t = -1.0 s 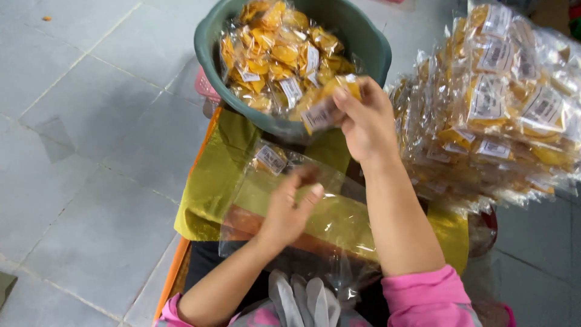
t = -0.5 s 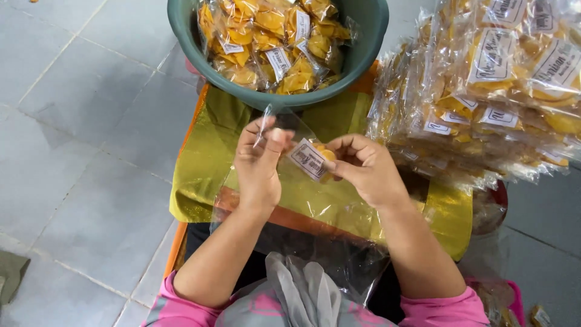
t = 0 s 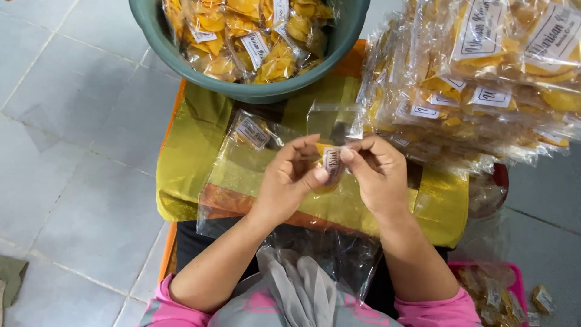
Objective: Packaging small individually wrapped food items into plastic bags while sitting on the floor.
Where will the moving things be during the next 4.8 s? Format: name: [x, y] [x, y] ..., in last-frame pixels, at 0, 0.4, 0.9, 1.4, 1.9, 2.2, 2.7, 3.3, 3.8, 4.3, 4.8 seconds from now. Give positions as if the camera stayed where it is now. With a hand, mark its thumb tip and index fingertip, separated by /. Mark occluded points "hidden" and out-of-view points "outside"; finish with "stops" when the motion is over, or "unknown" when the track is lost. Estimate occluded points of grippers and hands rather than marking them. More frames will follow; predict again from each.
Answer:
small labeled packet of yellow chips: [330, 163] [325, 174] [320, 186] [322, 196] [323, 195] [328, 167] [329, 165] [332, 168] [316, 170] [313, 168] [319, 170]
left hand: [328, 172]/[320, 143] [324, 173]/[321, 162] [316, 163]/[318, 167] [319, 166]/[321, 177] [322, 168]/[324, 176] [334, 185]/[325, 156] [324, 171]/[317, 148] [328, 178]/[318, 150] [310, 174]/[303, 154] [293, 160]/[296, 138] [281, 153]/[304, 130]
right hand: [340, 154]/[343, 150] [346, 159]/[347, 161] [331, 173]/[333, 172] [331, 178]/[332, 183] [330, 182]/[335, 189] [347, 156]/[349, 158] [344, 165]/[346, 159] [359, 153]/[363, 144] [372, 145]/[377, 143] [371, 165]/[370, 168] [384, 180]/[361, 169]

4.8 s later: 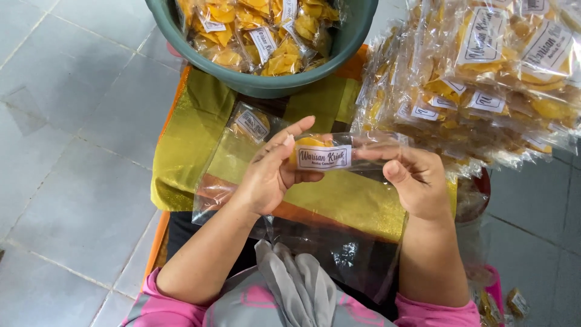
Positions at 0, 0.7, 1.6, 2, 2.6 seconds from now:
small labeled packet of yellow chips: [324, 154] [315, 156] [342, 163] [341, 171] [327, 187]
left hand: [289, 136]/[311, 117] [323, 160]/[317, 132] [332, 173]/[323, 155] [323, 175]/[317, 173] [322, 172]/[321, 173]
right hand: [387, 165]/[364, 156] [365, 178]/[341, 166] [355, 162]/[356, 137] [369, 152]/[361, 151] [352, 169]/[349, 163]

